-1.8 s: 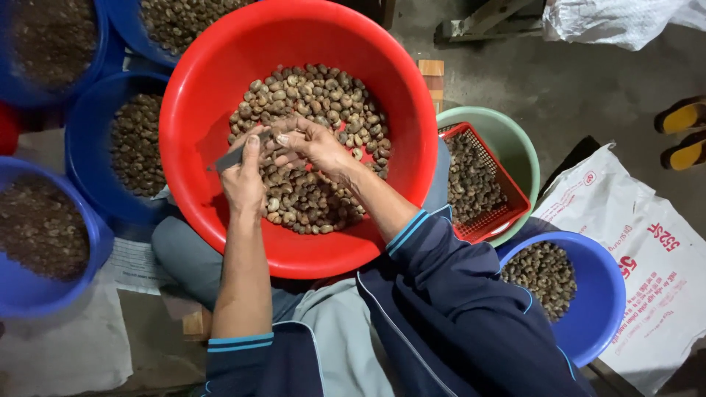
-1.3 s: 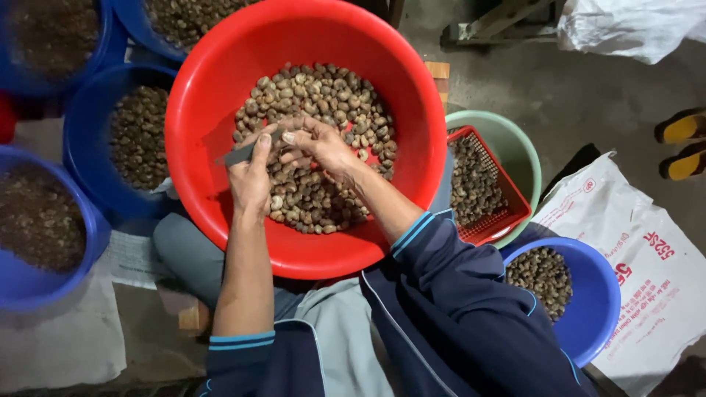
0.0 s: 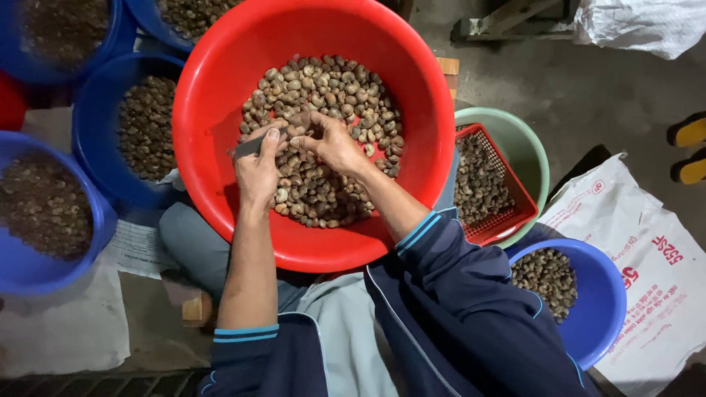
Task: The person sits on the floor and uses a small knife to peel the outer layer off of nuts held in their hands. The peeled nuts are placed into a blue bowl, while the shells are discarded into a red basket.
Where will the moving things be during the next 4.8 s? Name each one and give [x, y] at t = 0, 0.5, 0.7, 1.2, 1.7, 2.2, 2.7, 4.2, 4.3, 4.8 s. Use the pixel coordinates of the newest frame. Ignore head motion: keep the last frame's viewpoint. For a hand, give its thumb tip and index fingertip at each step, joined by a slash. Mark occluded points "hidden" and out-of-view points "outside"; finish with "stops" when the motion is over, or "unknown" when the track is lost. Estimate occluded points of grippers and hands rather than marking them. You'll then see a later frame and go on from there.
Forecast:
left hand: [274, 132]/[281, 125] [277, 135]/[284, 129] [266, 133]/[275, 127] [278, 131]/[285, 126] [270, 130]/[274, 123] [259, 127]/[263, 118] [263, 129]/[269, 122] [278, 133]/[285, 124] stops
right hand: [291, 143]/[295, 126] [297, 146]/[297, 131] [313, 131]/[317, 108] [492, 166]/[504, 162] [435, 128]/[442, 109] [301, 174]/[291, 169] [311, 163]/[308, 159] [291, 131]/[289, 121] [290, 131]/[289, 120] [295, 130]/[293, 115]

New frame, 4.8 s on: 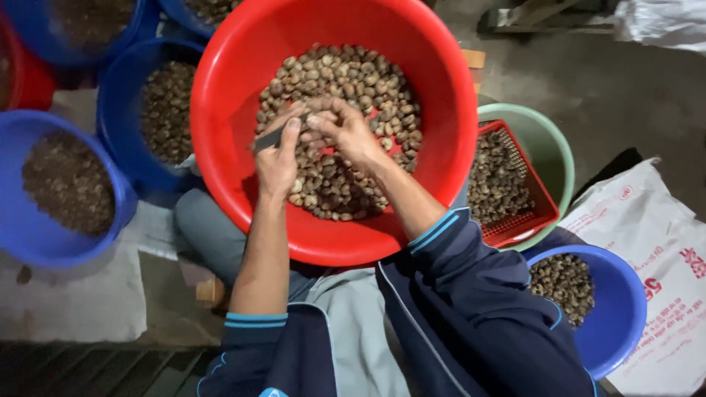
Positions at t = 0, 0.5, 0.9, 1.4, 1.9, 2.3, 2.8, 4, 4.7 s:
small dark knife: [271, 138] [270, 138] [276, 141] [280, 140] [278, 138] [283, 141] [278, 140] [288, 136] [289, 138]
right hand: [314, 120]/[313, 104] [316, 120]/[312, 104] [319, 117]/[313, 104] [314, 122]/[316, 109] [313, 122]/[312, 110] [316, 117]/[313, 107] [318, 116]/[311, 107] [502, 181]/[507, 179] [329, 132]/[322, 113]

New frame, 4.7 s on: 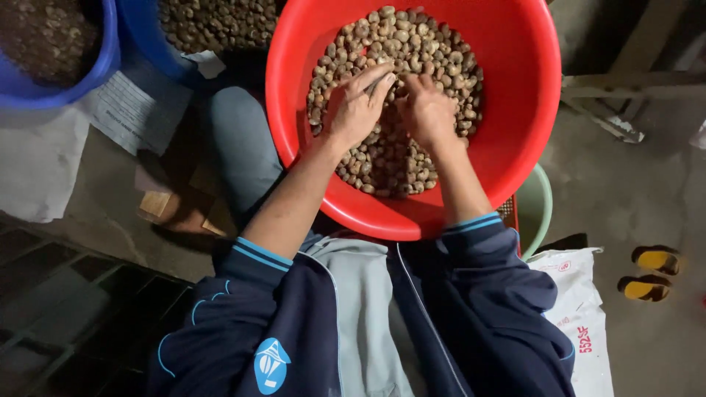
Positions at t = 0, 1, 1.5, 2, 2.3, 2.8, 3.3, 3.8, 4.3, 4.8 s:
left hand: [389, 79]/[392, 66] [405, 82]/[415, 72] [398, 76]/[406, 64] [399, 77]/[406, 64] [398, 75]/[405, 62] [405, 81]/[414, 71] [401, 81]/[409, 69] [404, 86]/[413, 76] [403, 83]/[411, 72] [403, 82]/[411, 70]
right hand: [407, 99]/[409, 77] [418, 87]/[419, 64] [417, 87]/[414, 69] [418, 86]/[414, 65] [420, 88]/[415, 65] [426, 82]/[417, 63] [414, 90]/[418, 65] [414, 90]/[421, 67] [414, 95]/[417, 69] [412, 92]/[412, 73]

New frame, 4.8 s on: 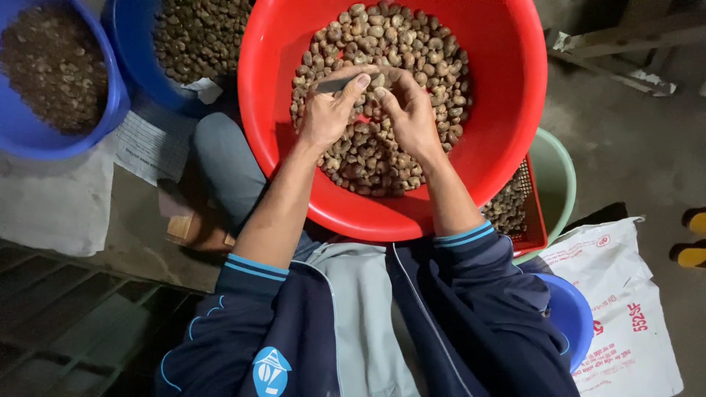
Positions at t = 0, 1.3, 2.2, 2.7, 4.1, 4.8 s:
left hand: [367, 82]/[374, 69] [361, 80]/[369, 67] [354, 81]/[361, 63] [355, 82]/[359, 65] [365, 83]/[373, 68] [358, 78]/[368, 64]
right hand: [378, 91]/[376, 71] [375, 90]/[382, 76] [527, 185]/[533, 188] [581, 148]/[592, 138] [385, 80]/[380, 59] [378, 88]/[377, 62]

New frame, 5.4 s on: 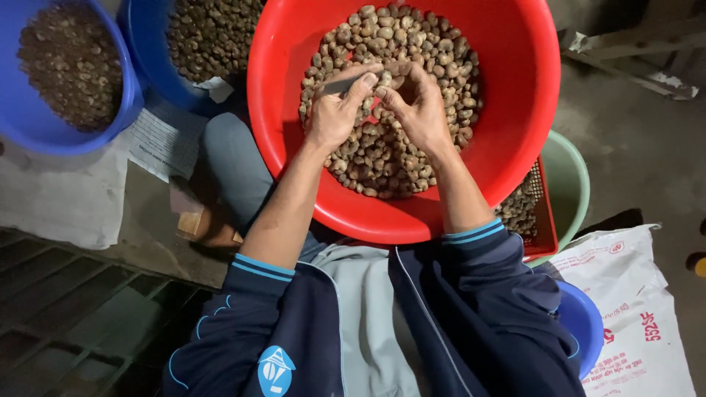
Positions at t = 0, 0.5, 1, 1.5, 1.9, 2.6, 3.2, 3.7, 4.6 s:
small dark knife: [342, 85] [346, 85] [347, 88] [349, 89] [355, 92] [355, 88] [347, 92] stops
cashew nut: [384, 79] [391, 81] [561, 107] hidden hidden hidden hidden hidden hidden
left hand: [370, 83]/[378, 68] [373, 84]/[379, 70] [363, 87]/[370, 74] [365, 86]/[371, 77] [369, 88]/[373, 77] [370, 83]/[374, 76] [373, 89]/[380, 72] [373, 91]/[380, 77] [379, 95]/[387, 85]
right hand: [378, 91]/[385, 69] [380, 90]/[387, 71] [543, 108]/[565, 99] [532, 200]/[542, 198] [523, 105]/[529, 86] [398, 86]/[401, 73] [388, 89]/[389, 66] [383, 96]/[386, 68] [387, 95]/[389, 72]

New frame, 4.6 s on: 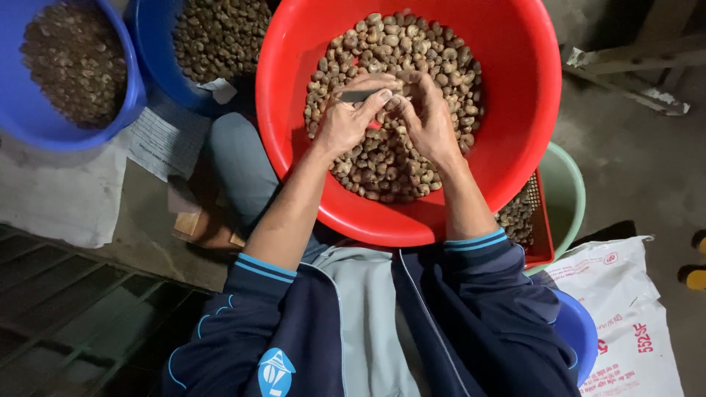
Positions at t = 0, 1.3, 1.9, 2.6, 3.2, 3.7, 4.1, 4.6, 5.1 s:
cashew nut: [395, 96] [393, 92] [399, 92] [397, 82] [402, 83] hidden hidden hidden hidden
left hand: [388, 97]/[396, 88] [382, 94]/[389, 82] [384, 92]/[392, 80] [379, 89]/[387, 76] [381, 88]/[390, 75] [371, 91]/[377, 75] stops
right hand: [396, 98]/[398, 75] [392, 103]/[394, 78] [401, 90]/[396, 75] [405, 90]/[397, 69] [408, 88]/[399, 69] [566, 126]/[586, 109] [528, 203]/[536, 199] [482, 106]/[485, 82] [427, 98]/[431, 90]

